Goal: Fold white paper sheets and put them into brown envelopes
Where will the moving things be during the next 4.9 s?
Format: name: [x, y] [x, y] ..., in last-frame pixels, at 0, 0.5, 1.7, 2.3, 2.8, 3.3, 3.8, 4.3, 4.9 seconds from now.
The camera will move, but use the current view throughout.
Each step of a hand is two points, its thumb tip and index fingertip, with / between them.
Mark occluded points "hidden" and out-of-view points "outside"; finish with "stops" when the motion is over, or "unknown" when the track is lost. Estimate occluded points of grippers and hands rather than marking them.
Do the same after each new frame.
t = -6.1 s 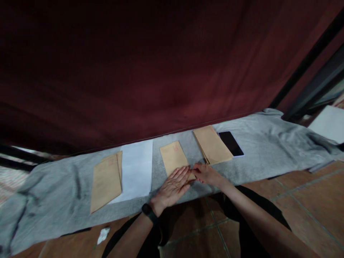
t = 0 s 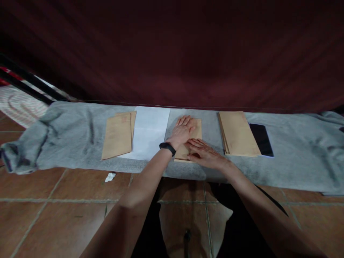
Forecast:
left hand: [193, 127]/[193, 120] [193, 137]/[197, 130] [190, 164]/[190, 150] [187, 161]/[190, 150] [184, 160]/[189, 150] [183, 160]/[188, 149] [180, 158]/[183, 146] [179, 158]/[183, 146] [187, 165]/[199, 161]
right hand: [187, 158]/[183, 145] [189, 158]/[183, 150] [192, 165]/[186, 164] [193, 160]/[190, 163] [193, 162]/[188, 160] [186, 178]/[186, 159] [194, 174]/[197, 156] [187, 176]/[186, 158] [195, 142]/[196, 132]

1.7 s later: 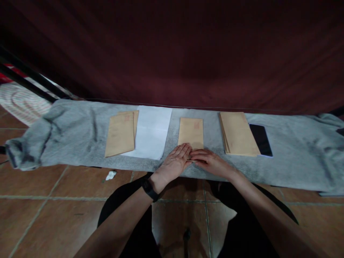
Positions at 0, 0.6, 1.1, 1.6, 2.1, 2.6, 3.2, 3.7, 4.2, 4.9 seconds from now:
left hand: [191, 162]/[191, 149] [189, 159]/[192, 149] [186, 158]/[191, 149] [185, 158]/[190, 148] [181, 157]/[185, 145] [181, 156]/[185, 145] [189, 163]/[201, 160] [195, 165]/[200, 156] [192, 164]/[198, 158] [186, 161]/[193, 162]
right hand: [194, 163]/[188, 162] [195, 159]/[191, 162] [195, 160]/[189, 158] [187, 176]/[188, 158] [195, 173]/[198, 155] [188, 174]/[188, 156] [197, 141]/[197, 131] [193, 128]/[196, 120] [182, 143]/[178, 137] [206, 139]/[201, 139]

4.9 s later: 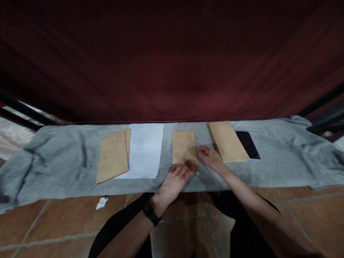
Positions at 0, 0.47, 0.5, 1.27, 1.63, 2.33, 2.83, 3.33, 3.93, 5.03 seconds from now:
brown envelope: [185, 152] [185, 149] [184, 149] [182, 141] [185, 147] [185, 148] [186, 150] stops
left hand: [183, 176]/[190, 175] [194, 177]/[192, 172] [194, 176]/[192, 172] [179, 157]/[177, 162] [181, 164]/[176, 164] [188, 175]/[189, 167] [184, 175]/[191, 166] [182, 175]/[189, 169] [179, 177]/[187, 171] [179, 177]/[186, 172]
right hand: [199, 151]/[195, 150] [196, 150]/[195, 154] [196, 151]/[195, 154] [192, 152]/[189, 151] [194, 159]/[193, 158] [190, 168]/[185, 158] [186, 143]/[184, 135] [176, 144]/[173, 135] [179, 161]/[173, 152] [189, 145]/[188, 137]

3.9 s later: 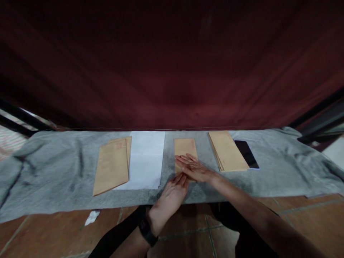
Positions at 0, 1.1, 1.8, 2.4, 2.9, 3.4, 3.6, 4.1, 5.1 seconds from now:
brown envelope: [187, 158] [187, 160] [188, 159] [188, 157] [189, 157] [189, 157] [189, 157] [188, 159] [227, 148]
left hand: [181, 187]/[189, 180] [181, 187]/[188, 181] [182, 179]/[188, 171] [197, 162]/[198, 153] [195, 155]/[195, 147] [195, 171]/[197, 160] [196, 178]/[196, 165] [190, 185]/[189, 170] [192, 185]/[191, 170]
right hand: [181, 170]/[175, 161] [190, 153]/[189, 145] [194, 200]/[190, 179] [192, 204]/[191, 181] [190, 203]/[190, 179] [192, 201]/[190, 182] [194, 199]/[191, 182] [203, 179]/[199, 173] [245, 160]/[244, 157]

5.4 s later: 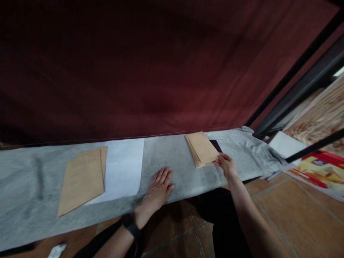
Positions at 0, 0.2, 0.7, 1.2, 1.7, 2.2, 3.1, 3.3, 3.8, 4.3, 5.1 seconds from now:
white paper sheet: [121, 168] [121, 168] [121, 168] [123, 168] [123, 168] [158, 170] [168, 165] stops
left hand: [172, 186]/[172, 173] [172, 186]/[172, 173] [155, 177]/[151, 165] [138, 175]/[135, 176] [136, 172]/[136, 176] [179, 177]/[181, 179] [170, 177]/[167, 166] [172, 182]/[174, 169] [163, 183]/[160, 169] [159, 184]/[154, 173] [164, 159]/[161, 151]
right hand: [217, 155]/[219, 155] [216, 156]/[219, 156] [215, 157]/[215, 153] [196, 159]/[193, 157] [190, 162]/[186, 161] [178, 168]/[177, 168] [181, 163]/[180, 154] [169, 173]/[166, 164] [170, 182]/[172, 168] [180, 183]/[183, 167] [168, 159]/[170, 151]

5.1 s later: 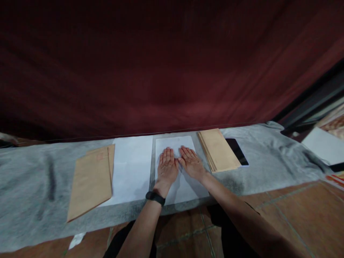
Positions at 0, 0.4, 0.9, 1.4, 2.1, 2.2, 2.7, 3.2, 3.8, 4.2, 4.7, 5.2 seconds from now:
white paper sheet: [179, 168] [179, 169] [178, 169] [179, 169] [179, 165] [180, 166] [180, 162] [181, 162] [178, 157] stops
left hand: [175, 160]/[172, 151] [166, 157]/[161, 149] [174, 151]/[173, 143] [167, 152]/[162, 145] [172, 200]/[183, 185] [170, 197]/[180, 185] [165, 180]/[166, 176] [161, 173]/[157, 179] [156, 160]/[156, 162] [157, 159]/[156, 160] [159, 158]/[156, 158] [158, 158]/[156, 156]
right hand: [180, 160]/[181, 150] [187, 151]/[190, 143] [175, 149]/[174, 143] [185, 147]/[191, 139] [193, 167]/[184, 160] [195, 167]/[185, 161] [198, 171]/[208, 179] [199, 167]/[201, 172] [195, 156]/[196, 154] [195, 155]/[197, 149] [187, 156]/[186, 147] [177, 165]/[175, 155]

